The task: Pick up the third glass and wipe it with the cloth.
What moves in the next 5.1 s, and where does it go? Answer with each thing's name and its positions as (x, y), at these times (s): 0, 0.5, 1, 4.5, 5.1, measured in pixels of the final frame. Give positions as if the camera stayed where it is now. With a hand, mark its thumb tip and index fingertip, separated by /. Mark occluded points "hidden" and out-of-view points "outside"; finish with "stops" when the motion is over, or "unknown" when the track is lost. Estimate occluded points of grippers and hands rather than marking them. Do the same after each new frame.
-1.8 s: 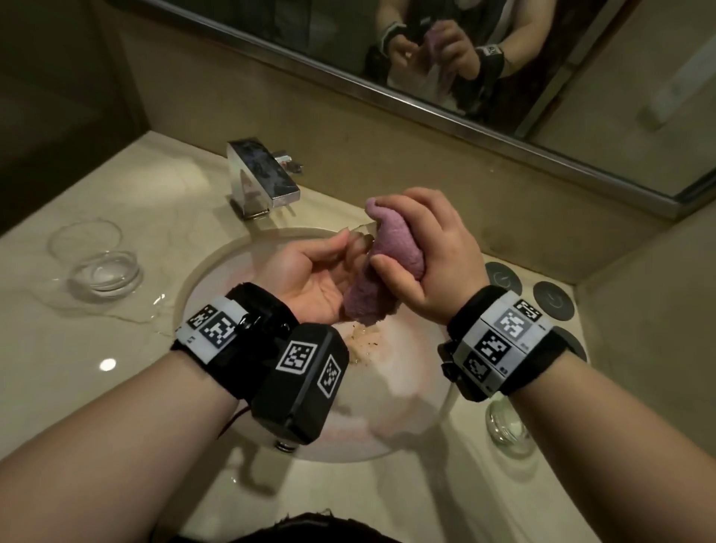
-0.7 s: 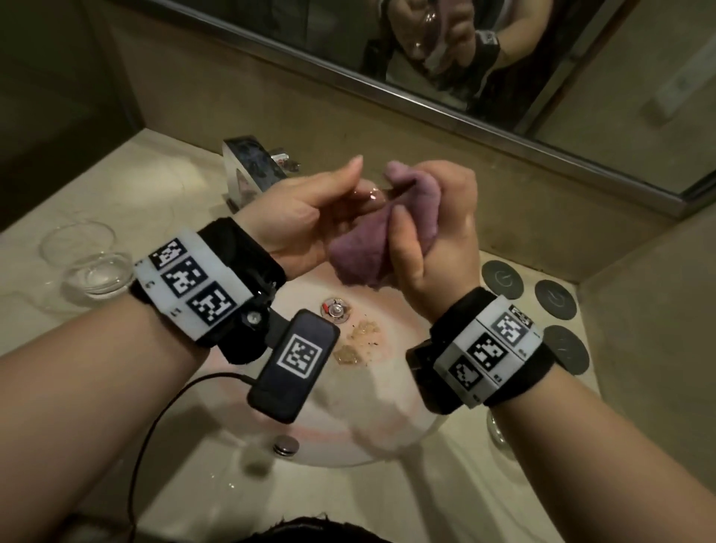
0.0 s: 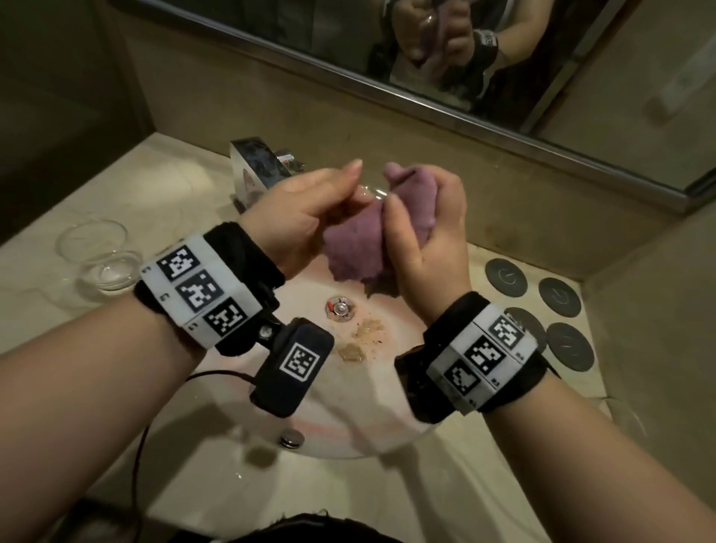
purple and grey cloth: (378, 227) (362, 228) (328, 251) (350, 242) (393, 231)
clear drinking glass: (367, 205) (340, 191) hidden (360, 201) (366, 232)
left hand: (359, 163)/(364, 202) (336, 151)/(374, 201) (327, 196)/(368, 210) (372, 174)/(372, 200) (387, 212)/(370, 217)
right hand: (381, 195)/(395, 173) (388, 169)/(392, 177) (313, 258)/(317, 191) (370, 220)/(404, 167) unknown

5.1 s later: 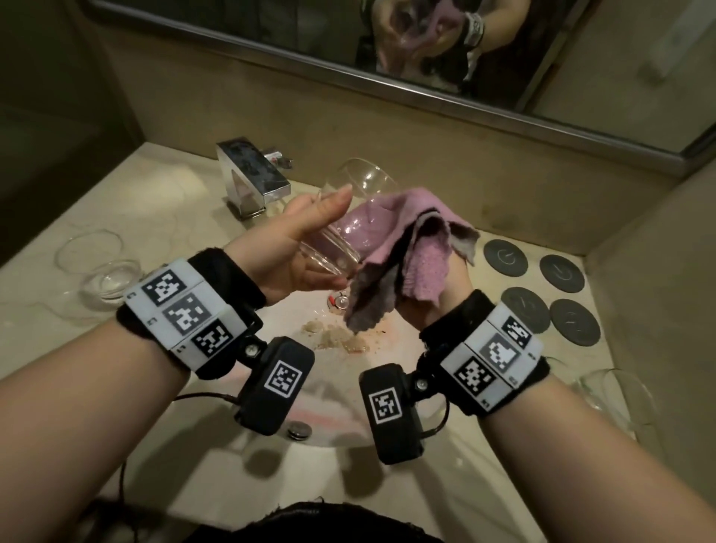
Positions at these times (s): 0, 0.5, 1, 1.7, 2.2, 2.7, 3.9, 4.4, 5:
purple and grey cloth: (377, 216) (410, 205) (314, 262) (260, 247) (247, 269) (312, 307) (293, 278) (290, 292) (287, 279)
clear drinking glass: (349, 218) (322, 229) (303, 260) (251, 248) (268, 263) (319, 291) (285, 275) (296, 278) (286, 269)
left hand: (363, 196)/(355, 205) (300, 186)/(327, 230) (288, 199)/(323, 246) (229, 205)/(272, 254) (233, 205)/(279, 252) (274, 241)/(312, 279) (230, 248)/(259, 237) (251, 252)/(265, 261) (236, 237)/(292, 281)

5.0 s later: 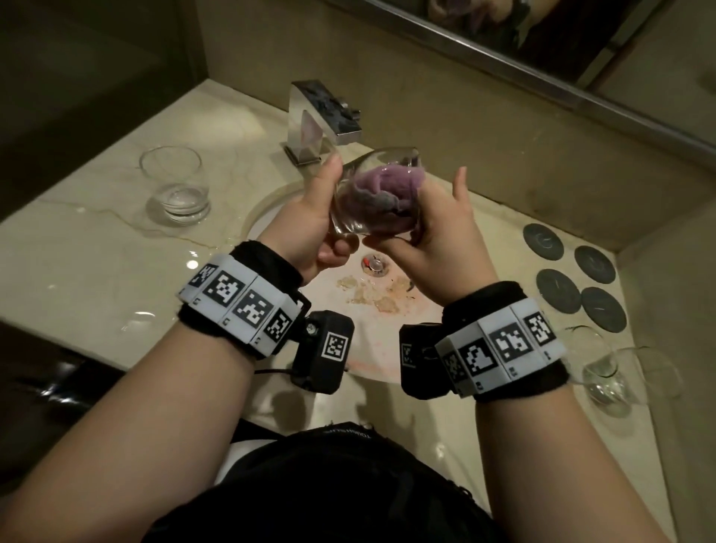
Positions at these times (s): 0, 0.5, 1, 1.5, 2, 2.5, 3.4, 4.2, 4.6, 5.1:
purple and grey cloth: (383, 198) (382, 201) (386, 198) (392, 188) (409, 182) (396, 182) (390, 190) (447, 156) (391, 151) (406, 169)
clear drinking glass: (377, 193) (379, 200) (380, 196) (376, 186) (398, 177) (390, 181) (387, 187) (367, 157) (350, 155) (388, 163)
left hand: (341, 151)/(377, 207) (353, 157)/(373, 206) (359, 144)/(368, 179) (336, 117)/(382, 175) (390, 132)/(377, 140) (364, 114)/(374, 159) (372, 130)/(385, 178) (350, 114)/(384, 156) (369, 119)/(391, 138) (364, 109)/(377, 153)
right hand: (362, 229)/(373, 185) (360, 245)/(359, 212) (352, 250)/(360, 197) (357, 231)/(365, 193) (360, 206)/(373, 170) (355, 222)/(362, 184) (373, 236)/(361, 184) (476, 126)/(475, 108) (425, 157)/(386, 137) (390, 192)/(363, 196)

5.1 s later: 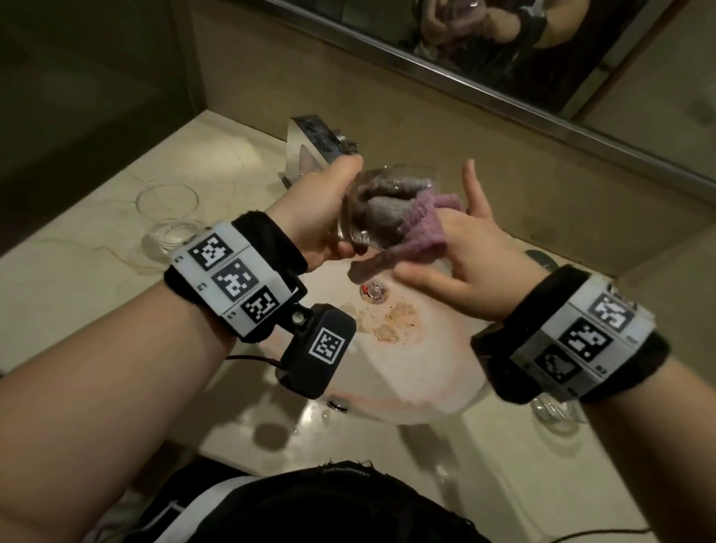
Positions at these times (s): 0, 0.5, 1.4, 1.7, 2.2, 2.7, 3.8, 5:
purple and grey cloth: (405, 224) (411, 212) (416, 205) (413, 204) (419, 187) (425, 183) (421, 214) (494, 134)
clear drinking glass: (386, 207) (397, 188) (395, 178) (392, 196) (385, 176) (395, 162) (392, 208) (413, 163)
left hand: (362, 156)/(376, 197) (373, 126)/(378, 166) (408, 154)/(393, 155) (371, 133)/(406, 197) (370, 130)/(383, 148) (401, 134)/(394, 140) (408, 253)/(412, 172) (397, 119)/(420, 161)
right hand: (389, 251)/(362, 247) (390, 184)/(375, 190) (413, 161)/(404, 177) (381, 215)/(372, 204) (384, 182)/(387, 172) (420, 142)/(410, 155) (420, 167)/(410, 196) (468, 132)/(414, 152)

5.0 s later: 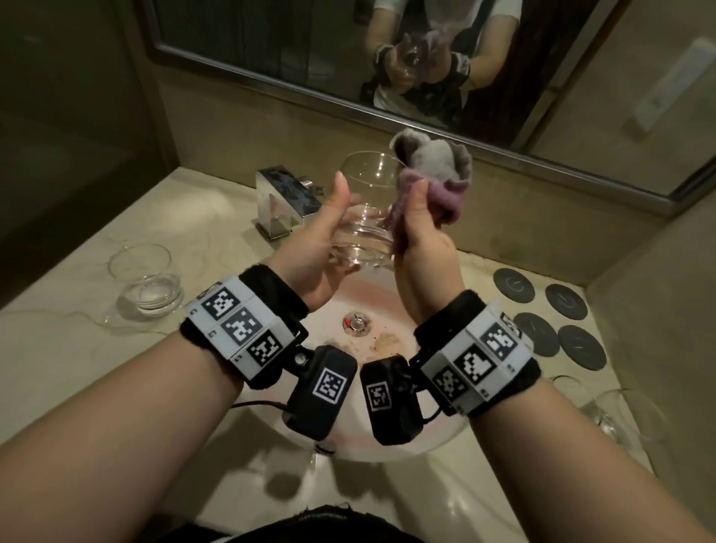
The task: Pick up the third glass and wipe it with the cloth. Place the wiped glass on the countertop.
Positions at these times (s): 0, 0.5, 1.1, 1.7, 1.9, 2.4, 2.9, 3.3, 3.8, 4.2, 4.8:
purple and grey cloth: (431, 181) (385, 207) (443, 182) (406, 233) (411, 229) (448, 192) (467, 259) (555, 331) (513, 395) (506, 392) (411, 364)
clear drinking glass: (367, 209) (343, 222) (376, 199) (349, 214) (367, 236) (385, 279) (448, 303) (545, 376) (566, 474) (558, 474) (563, 483)
left hand: (345, 174)/(375, 205) (363, 167)/(381, 199) (348, 148)/(352, 156) (365, 198)/(351, 199) (390, 239)/(383, 214) (414, 305)/(376, 185) (494, 348)/(440, 234) (585, 444)/(510, 307) (516, 413)/(517, 362) (501, 392)/(508, 359) (399, 366)/(441, 319)
right hand: (408, 181)/(363, 202) (346, 236)/(394, 173) (416, 155)/(375, 180) (424, 184)/(373, 200) (427, 186)/(366, 212) (457, 163)/(445, 162) (553, 201)/(490, 229) (555, 390)/(601, 324) (564, 484)/(606, 424) (555, 495)/(587, 434) (391, 388)/(408, 327)

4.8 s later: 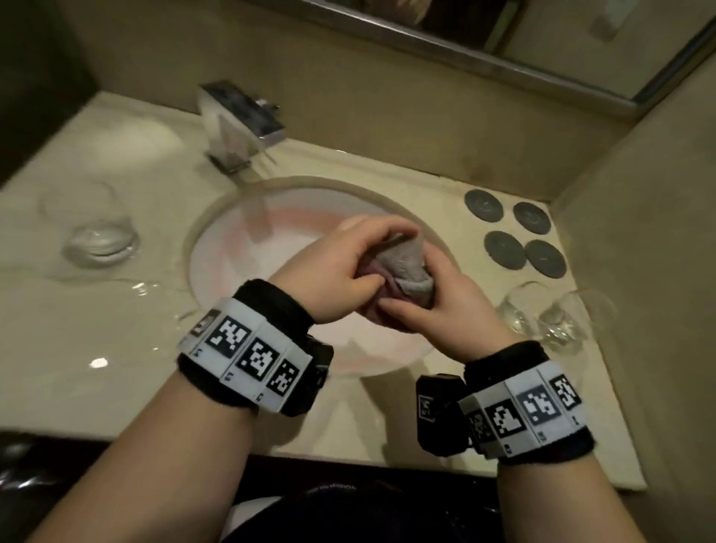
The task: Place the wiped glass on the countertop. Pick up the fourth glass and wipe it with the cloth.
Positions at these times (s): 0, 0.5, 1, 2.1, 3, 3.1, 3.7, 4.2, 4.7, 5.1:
purple and grey cloth: (397, 278) (262, 214) (342, 220) (355, 173) (390, 152) (346, 147) (376, 170) (385, 158) (406, 140) (405, 115)
clear drinking glass: (89, 224) (96, 208) (138, 202) (333, 212) (342, 188) (336, 205) (342, 189) (352, 183) (364, 123) (369, 125)
left hand: (385, 281)/(425, 229) (124, 221)/(117, 202) (147, 194)/(146, 210) (318, 186)/(335, 181) (318, 165)/(331, 169) (319, 177)/(332, 172) (322, 158)/(335, 160) (344, 145)/(368, 150) (378, 120)/(379, 132) (366, 71)/(375, 95)
right hand: (378, 303)/(391, 243) (261, 204)/(256, 196) (343, 214)/(339, 210) (359, 181)/(354, 148) (441, 113)/(400, 117) (402, 108)/(366, 106) (404, 130)/(396, 144) (376, 151)/(378, 118) (414, 84)/(408, 93) (395, 86)/(407, 70)

